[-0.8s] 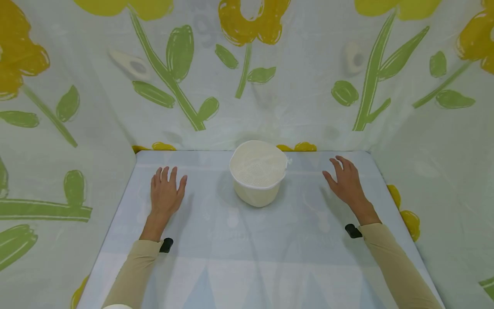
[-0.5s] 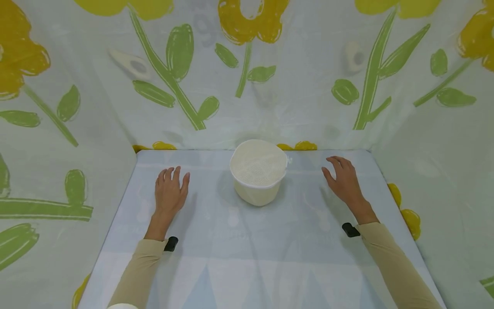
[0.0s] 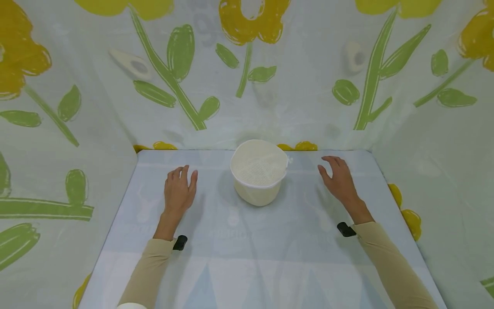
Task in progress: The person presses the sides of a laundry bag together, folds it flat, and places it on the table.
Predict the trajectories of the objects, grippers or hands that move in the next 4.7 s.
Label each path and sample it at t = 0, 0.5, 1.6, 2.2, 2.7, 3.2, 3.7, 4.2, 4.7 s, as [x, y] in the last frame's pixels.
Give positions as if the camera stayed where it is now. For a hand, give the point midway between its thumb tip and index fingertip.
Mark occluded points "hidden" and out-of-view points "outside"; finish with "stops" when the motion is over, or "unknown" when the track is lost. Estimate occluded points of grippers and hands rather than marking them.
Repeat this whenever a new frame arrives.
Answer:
white round mesh laundry bag: [259, 171] [259, 171] [259, 171] [259, 171] [260, 173] [262, 178] [263, 186] [263, 193] [265, 200]
left hand: [189, 170] [200, 168] [221, 163] [230, 164] [233, 167] [235, 172] [235, 179] [235, 187] [235, 193]
right hand: [320, 164] [312, 163] [291, 160] [284, 160] [284, 164] [286, 170] [287, 178] [289, 186] [290, 191]

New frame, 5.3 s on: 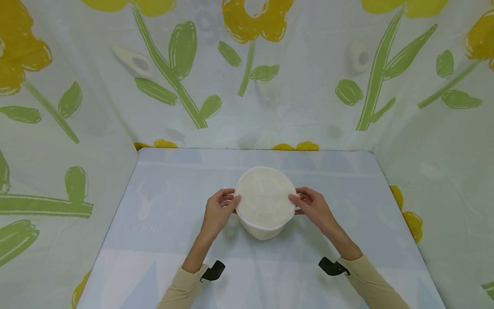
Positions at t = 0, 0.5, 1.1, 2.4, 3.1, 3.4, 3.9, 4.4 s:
white round mesh laundry bag: [265, 202] [264, 203] [263, 208] stops
left hand: [237, 194] [237, 197] [237, 202] [237, 209] [243, 207] [248, 210] stops
right hand: [289, 196] [288, 197] [285, 202] [283, 207] [278, 209] [276, 211] stops

